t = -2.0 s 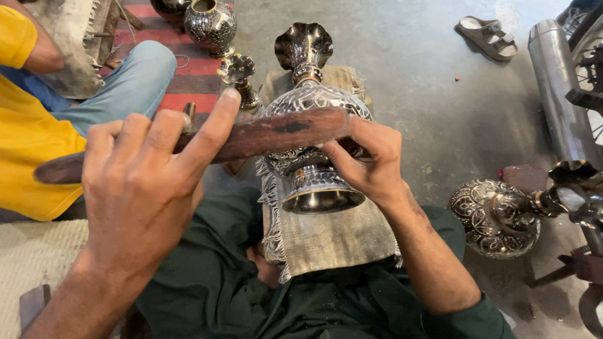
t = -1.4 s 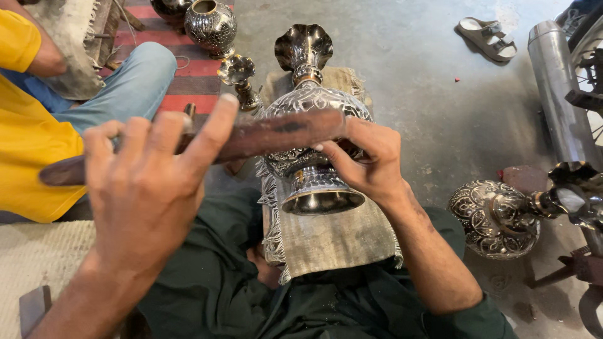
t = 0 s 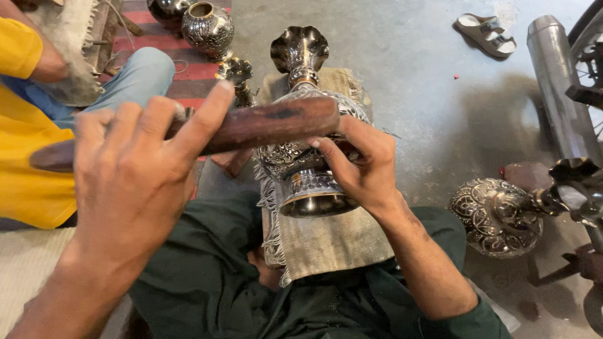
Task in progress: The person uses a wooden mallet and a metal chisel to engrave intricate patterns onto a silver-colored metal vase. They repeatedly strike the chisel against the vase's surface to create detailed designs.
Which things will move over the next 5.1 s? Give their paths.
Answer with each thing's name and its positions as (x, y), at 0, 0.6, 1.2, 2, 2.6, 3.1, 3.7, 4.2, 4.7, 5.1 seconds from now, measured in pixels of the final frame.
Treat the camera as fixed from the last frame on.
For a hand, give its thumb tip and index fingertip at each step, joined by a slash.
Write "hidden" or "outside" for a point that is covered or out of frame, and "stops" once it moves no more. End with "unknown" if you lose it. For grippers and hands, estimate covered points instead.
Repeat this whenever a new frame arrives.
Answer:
dark wooden mallet stick: (203, 133) (214, 171) (227, 202) (231, 184) (231, 178) (227, 180) (218, 178) (223, 171) (222, 167) (213, 158)
small metal chisel: hidden (339, 121) (311, 148) (313, 139) (310, 143) (309, 145) (306, 146) (314, 143) (323, 140) (330, 137)
left hand: (192, 142)/(218, 81) (216, 211)/(192, 157) (244, 230)/(206, 194) (217, 215)/(196, 164) (213, 193)/(201, 152) (211, 189)/(207, 152) (214, 191)/(189, 147) (204, 189)/(196, 146) (198, 189)/(197, 138) (206, 200)/(182, 135)
right hand: (317, 140)/(315, 124) (334, 129)/(328, 109) (317, 161)/(305, 141) (312, 153)/(298, 137) (315, 159)/(305, 141) (316, 152)/(307, 139) (313, 156)/(302, 144) (310, 160)/(301, 149) (312, 159)/(298, 143) (324, 145)/(319, 133)

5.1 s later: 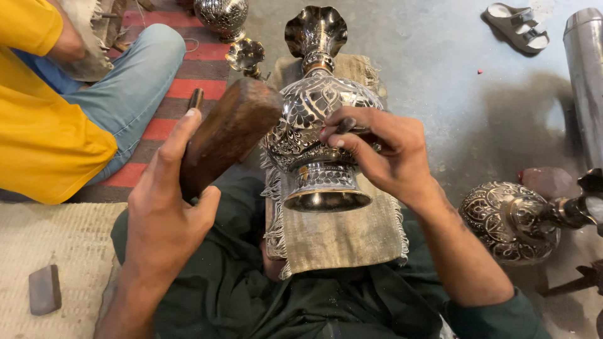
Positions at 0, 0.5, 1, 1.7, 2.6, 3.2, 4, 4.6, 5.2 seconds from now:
dark wooden mallet stick: (219, 143) (222, 145) (226, 126) (221, 138) (224, 135) (216, 137) (226, 126) (229, 139) (201, 137)
small metal chisel: (341, 128) (339, 124) (337, 120) hidden hidden hidden (360, 138) hidden hidden
left hand: (210, 185)/(188, 117) (191, 151)/(224, 92) (192, 167)/(192, 89) (196, 140)/(224, 84) (209, 134)/(217, 81) (198, 148)/(219, 79) (208, 176)/(197, 100) (198, 153)/(247, 91) (202, 133)/(259, 83)
right hand: (335, 136)/(330, 123) (334, 143)/(329, 133) (330, 132)/(326, 113) (334, 137)/(328, 122) (333, 138)/(327, 126) (324, 141)/(322, 130) (344, 143)/(347, 127) (337, 155)/(341, 145) (341, 150)/(341, 140)

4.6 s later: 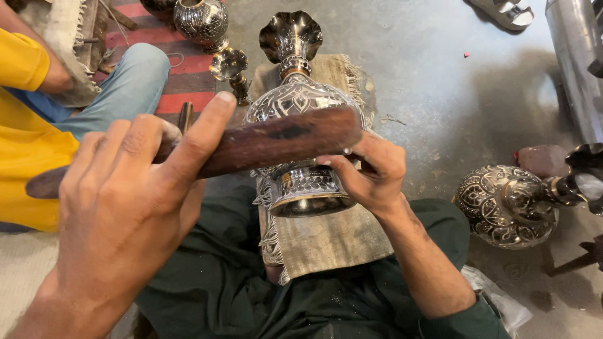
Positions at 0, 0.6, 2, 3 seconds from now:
dark wooden mallet stick: (215, 153) (185, 154) (233, 154) (181, 140)
left hand: (187, 169)/(226, 103) (186, 150)/(235, 95) (193, 140)/(238, 99) (178, 144)/(221, 94)

